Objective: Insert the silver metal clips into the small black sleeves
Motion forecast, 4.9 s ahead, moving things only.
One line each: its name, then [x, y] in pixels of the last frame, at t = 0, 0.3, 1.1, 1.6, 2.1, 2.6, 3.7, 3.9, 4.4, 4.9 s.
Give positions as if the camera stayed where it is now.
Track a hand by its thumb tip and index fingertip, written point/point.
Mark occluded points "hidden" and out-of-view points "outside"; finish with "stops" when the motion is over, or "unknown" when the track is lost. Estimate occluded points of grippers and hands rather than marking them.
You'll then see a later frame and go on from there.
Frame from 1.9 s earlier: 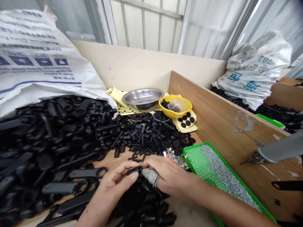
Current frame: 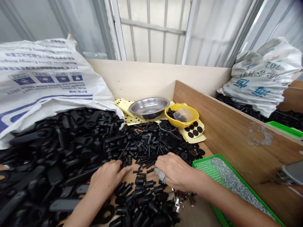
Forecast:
small black sleeve: [124, 164] [127, 164] [155, 198] [168, 219] outside outside [164, 224] [160, 212] [155, 191] [155, 189]
right hand: [164, 173]/[161, 175] [166, 174]/[163, 176] [174, 197]/[173, 201] [181, 219]/outside outside outside outside [181, 220]/[171, 224] [173, 179]/[168, 182] [169, 192]/[152, 182]

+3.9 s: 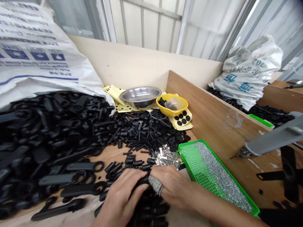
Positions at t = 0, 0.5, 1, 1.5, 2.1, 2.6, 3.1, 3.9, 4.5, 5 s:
small black sleeve: [144, 180] [142, 165] [141, 163] [139, 164] hidden hidden hidden hidden hidden hidden
small black sleeve: hidden hidden hidden hidden hidden hidden hidden [124, 150] [133, 160] [134, 164]
left hand: [144, 185]/[148, 178] [141, 168]/[144, 166] [141, 167]/[144, 163] [139, 168]/[142, 167] [132, 150]/[135, 148] [131, 142]/[133, 144] [120, 138]/[124, 137] [120, 151]/[124, 147] [132, 163]/[138, 157] [133, 163]/[137, 160]
right hand: [162, 187]/[153, 189] [159, 158]/[154, 160] [154, 166]/[139, 159] [150, 154]/[148, 155] [143, 153]/[143, 152] [140, 145]/[140, 146] [143, 139]/[140, 142] [148, 148]/[145, 151] [143, 161]/[135, 165] [147, 168]/[140, 166]

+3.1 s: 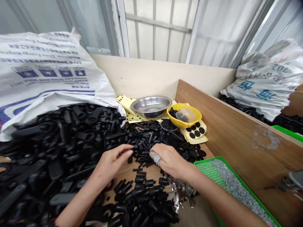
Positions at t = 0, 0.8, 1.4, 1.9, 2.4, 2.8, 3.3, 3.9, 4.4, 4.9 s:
small black sleeve: hidden [136, 168] [147, 183] [147, 188] [150, 191] [151, 191] [149, 189] [124, 168] [123, 173] hidden
left hand: [132, 154]/[135, 152] [132, 169]/[136, 164] [145, 187]/[152, 179] [147, 188]/[151, 183] [148, 192]/[154, 187] [148, 193]/[155, 189] [144, 190]/[150, 183] [126, 169]/[128, 167] [126, 174]/[127, 178] [132, 173]/[134, 175]
right hand: [156, 156]/[152, 160] [162, 168]/[159, 171] [158, 186]/[149, 191] [162, 194]/[154, 190] [163, 199]/[158, 201] [163, 200]/[158, 202] [163, 195]/[152, 194] [149, 166]/[147, 168] [149, 174]/[147, 172] [149, 168]/[148, 168]

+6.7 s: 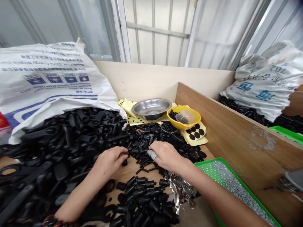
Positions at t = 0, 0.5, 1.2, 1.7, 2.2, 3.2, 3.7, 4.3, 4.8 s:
small black sleeve: [125, 162] [130, 159] [151, 189] [154, 197] [155, 203] [158, 212] [160, 222] [162, 225] [153, 176]
left hand: [128, 155]/[130, 156] [127, 163]/[132, 162] [152, 193]/[156, 191] [151, 205]/[158, 193] [151, 210]/[159, 199] [157, 218]/[163, 209] outside/[167, 220] outside [154, 176]/[158, 175]
right hand: [155, 153]/[151, 154] [155, 161]/[153, 162] [165, 188]/[158, 190] [165, 197]/[158, 208] [167, 201]/[168, 214] unknown

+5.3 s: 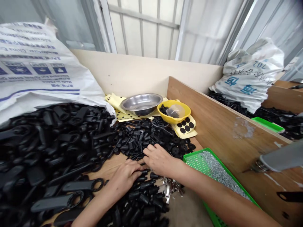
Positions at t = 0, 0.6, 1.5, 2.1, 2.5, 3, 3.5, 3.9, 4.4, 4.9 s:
small black sleeve: hidden hidden [122, 147] [144, 168] [147, 177] [147, 186] [147, 185] [147, 192] [148, 196] [149, 195]
left hand: [140, 172]/[144, 175] [138, 156]/[141, 161] [124, 148]/[130, 143] [144, 166]/[143, 163] [147, 177]/[147, 173] [146, 185]/[148, 183] [148, 187]/[146, 183] [146, 188]/[145, 190] [148, 190]/[149, 193] [148, 198]/[148, 194]
right hand: [148, 163]/[149, 165] [146, 155]/[144, 157] [151, 155]/[150, 161] [152, 171]/[153, 172] [160, 180]/[161, 186] [156, 190]/[158, 192] [157, 184]/[160, 196] [156, 200]/[160, 198] [158, 207]/[160, 204] [158, 198]/[159, 204]

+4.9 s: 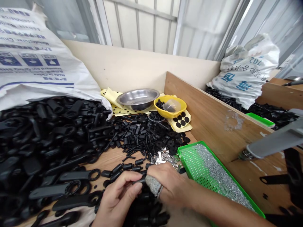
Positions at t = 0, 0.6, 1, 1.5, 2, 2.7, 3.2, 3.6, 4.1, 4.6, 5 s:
small black sleeve: [143, 181] [142, 178] [142, 177] [112, 151] [114, 159] hidden hidden hidden hidden hidden hidden
small black sleeve: hidden hidden hidden hidden hidden hidden hidden hidden hidden [121, 147] [133, 158]
left hand: [142, 183]/[142, 181] [136, 186]/[140, 182] [138, 181]/[141, 178] [113, 153]/[115, 149] [111, 161]/[117, 157] [125, 157]/[127, 160] [127, 153]/[128, 158] [122, 145]/[124, 150] [116, 145]/[122, 149] [117, 145]/[121, 141] [132, 159]/[135, 154]
right hand: [151, 184]/[152, 189] [149, 181]/[150, 190] [149, 178]/[155, 187] [136, 156]/[131, 156] [125, 157]/[124, 155] [130, 156]/[130, 155] [134, 152]/[134, 152] [136, 146]/[132, 146] [142, 142]/[139, 144] [143, 151]/[138, 153] [147, 159]/[145, 161]

